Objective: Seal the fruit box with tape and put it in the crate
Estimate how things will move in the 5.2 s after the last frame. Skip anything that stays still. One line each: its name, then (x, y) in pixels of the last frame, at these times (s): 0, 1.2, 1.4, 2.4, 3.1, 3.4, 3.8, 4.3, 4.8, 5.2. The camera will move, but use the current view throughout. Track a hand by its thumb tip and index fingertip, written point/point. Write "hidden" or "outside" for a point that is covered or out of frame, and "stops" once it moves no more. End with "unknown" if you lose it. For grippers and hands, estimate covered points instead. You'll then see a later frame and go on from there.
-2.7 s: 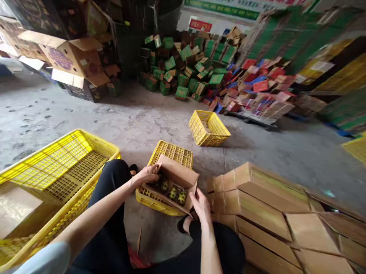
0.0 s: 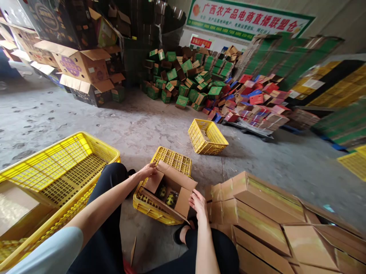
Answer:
left hand: (159, 171)/(158, 163) (155, 175)/(156, 171) (155, 175)/(156, 172) (153, 176)/(155, 172) (153, 176)/(155, 172) (154, 176)/(155, 172) (155, 174)/(155, 172) (155, 179)/(156, 171) (153, 179)/(154, 171) (154, 179)/(157, 174)
right hand: (191, 193)/(192, 188) (190, 196)/(190, 193) (189, 196)/(189, 193) (193, 212)/(189, 201) (190, 209)/(189, 212) (190, 205)/(188, 209) (190, 205)/(188, 208) (190, 204)/(187, 206) (190, 204)/(186, 204) (191, 204)/(187, 203)

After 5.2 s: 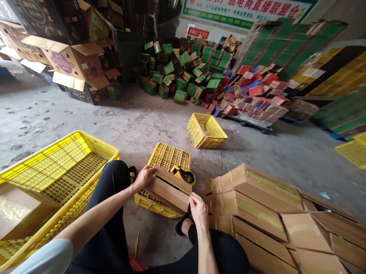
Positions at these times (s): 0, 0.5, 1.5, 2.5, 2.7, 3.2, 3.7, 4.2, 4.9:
left hand: (154, 175)/(157, 170) (154, 175)/(157, 172) (152, 172)/(153, 168) (152, 173)/(152, 170) (152, 173)/(152, 172) (152, 177)/(153, 168) (152, 176)/(155, 169) (154, 176)/(155, 169) (164, 198)/(156, 172)
right hand: (191, 197)/(188, 196) (191, 197)/(187, 194) (189, 194)/(192, 195) (189, 194)/(189, 193) (189, 194)/(189, 193) (191, 196)/(188, 194) (191, 198)/(188, 195) (183, 200)/(187, 191) (172, 195)/(187, 192)

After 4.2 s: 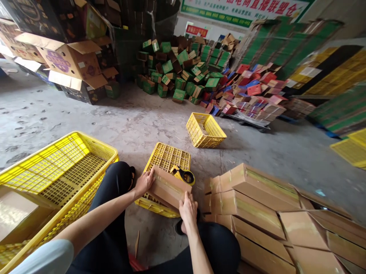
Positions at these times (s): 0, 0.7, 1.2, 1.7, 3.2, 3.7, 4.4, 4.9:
brown cardboard fruit box: (169, 190) (169, 190) (171, 190) (174, 194) (172, 191) (167, 194) (162, 194) (162, 194)
yellow tape dispenser: (184, 176) (184, 176) (184, 176) (184, 176) (179, 170) (171, 184) stops
left hand: (153, 177)/(154, 169) (164, 199)/(156, 173) (163, 201)/(156, 173) (163, 207)/(160, 181) (164, 206)/(161, 181) (163, 203)/(160, 180) (162, 169)/(161, 173) (161, 168)/(159, 170)
right hand: (183, 200)/(187, 191) (171, 196)/(187, 192) (170, 199)/(187, 191) (170, 206)/(189, 200) (178, 163)/(179, 173) (170, 176)/(173, 186) (170, 179)/(172, 188) (169, 176)/(171, 187)

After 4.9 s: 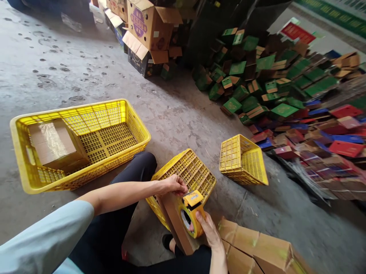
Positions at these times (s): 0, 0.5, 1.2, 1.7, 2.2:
left hand: (190, 193)/(186, 192) (186, 191)/(184, 190) (182, 189)/(181, 188) (181, 186)/(179, 184) (176, 182)/(174, 180)
right hand: (197, 211)/(191, 220) (194, 211)/(192, 221) (192, 204)/(193, 216) (191, 205)/(193, 219) (187, 204)/(191, 216)

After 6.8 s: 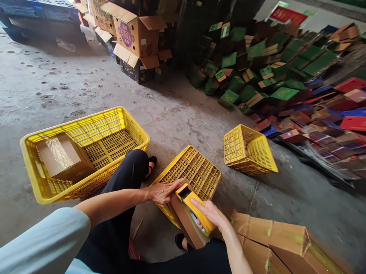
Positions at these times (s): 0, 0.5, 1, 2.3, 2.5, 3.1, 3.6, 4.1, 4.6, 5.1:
yellow tape dispenser: (195, 209) (197, 214) hidden (201, 220) (203, 222) (202, 224) (203, 226) (203, 229) (207, 233) (206, 234)
left hand: (169, 200)/(181, 181) (169, 207)/(184, 189) (170, 205)/(184, 188) (175, 209)/(185, 192) (175, 208)/(185, 193) (178, 213)/(188, 195) (177, 213)/(188, 195) (178, 221)/(190, 200) (177, 219)/(189, 199) (180, 232)/(193, 205)

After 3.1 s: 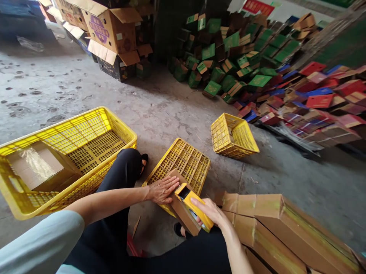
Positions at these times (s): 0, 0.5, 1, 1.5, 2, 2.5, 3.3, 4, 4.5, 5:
brown cardboard fruit box: (181, 203) (181, 203) (181, 205) (181, 205) (181, 206) (182, 206) (182, 206) (183, 207) (183, 205) (176, 193)
yellow tape dispenser: (194, 207) (195, 209) (195, 211) (200, 214) (199, 216) (204, 221) (208, 225) (208, 229) (208, 229) (198, 212)
left hand: (172, 202)/(180, 184) (171, 202)/(180, 184) (173, 209)/(182, 188) (172, 208)/(182, 188) (175, 218)/(185, 192) (174, 219)/(185, 192) (177, 222)/(187, 195) (178, 228)/(190, 200) (176, 220)/(189, 199) (171, 211)/(183, 186)
right hand: (192, 202)/(195, 209) (192, 203)/(197, 211) (192, 201)/(196, 213) (195, 207)/(200, 216) (195, 208)/(200, 219) (201, 216)/(205, 224) (202, 217)/(207, 228) (205, 221)/(209, 232) (204, 218)/(208, 232) (195, 199)/(196, 212)

